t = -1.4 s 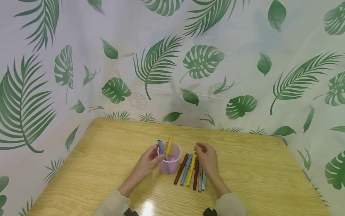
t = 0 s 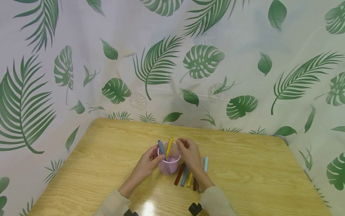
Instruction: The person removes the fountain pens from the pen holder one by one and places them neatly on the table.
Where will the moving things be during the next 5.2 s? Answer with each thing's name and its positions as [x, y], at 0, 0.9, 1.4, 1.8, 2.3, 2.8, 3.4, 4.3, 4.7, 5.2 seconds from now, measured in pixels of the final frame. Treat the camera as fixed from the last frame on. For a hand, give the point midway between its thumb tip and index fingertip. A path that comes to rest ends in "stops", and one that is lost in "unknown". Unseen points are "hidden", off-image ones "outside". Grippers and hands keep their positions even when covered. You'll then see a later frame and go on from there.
yellow fountain pen: [169, 149] [169, 150] [169, 150] [170, 151] [176, 149] [189, 144] [213, 144] [228, 151] [229, 155] [227, 159]
right hand: [183, 137] [176, 137] [174, 139] [177, 139] [185, 136] [202, 132] [223, 131] [235, 137] [235, 140] [232, 143]

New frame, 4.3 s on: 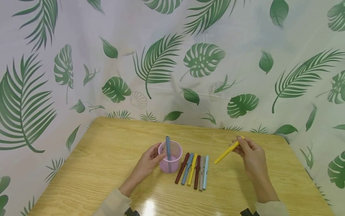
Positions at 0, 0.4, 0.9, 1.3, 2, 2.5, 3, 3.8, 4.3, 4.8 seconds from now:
yellow fountain pen: [229, 150] [226, 154] [223, 157] [219, 159] [219, 166] [218, 173] [215, 174] [211, 175] stops
right hand: [235, 136] [236, 139] [233, 142] [230, 143] [224, 148] [222, 151] [219, 153] [215, 154] [216, 152] [204, 144]

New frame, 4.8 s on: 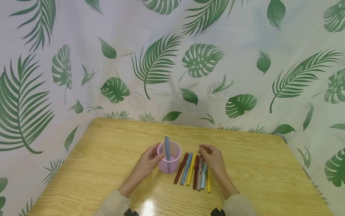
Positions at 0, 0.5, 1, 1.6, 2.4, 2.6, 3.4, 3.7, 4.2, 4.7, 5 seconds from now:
blue fountain pen: [168, 154] [168, 154] [168, 154] [168, 154] [172, 152] [173, 147] [184, 142] [188, 141] [203, 139] [213, 142] [219, 146]
right hand: [203, 144] [189, 139] [182, 137] [172, 137] [176, 135] [181, 133] [196, 131] [201, 131] [213, 129] [223, 130] [227, 132]

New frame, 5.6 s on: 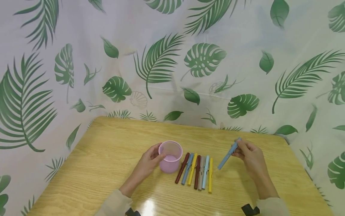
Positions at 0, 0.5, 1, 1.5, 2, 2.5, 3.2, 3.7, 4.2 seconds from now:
blue fountain pen: [229, 154] [227, 159] [225, 164] [222, 169] [220, 173] [219, 175] [218, 177] [215, 177] [215, 177]
right hand: [235, 139] [231, 144] [228, 146] [225, 150] [223, 154] [221, 155] [220, 157] [220, 158] [223, 153]

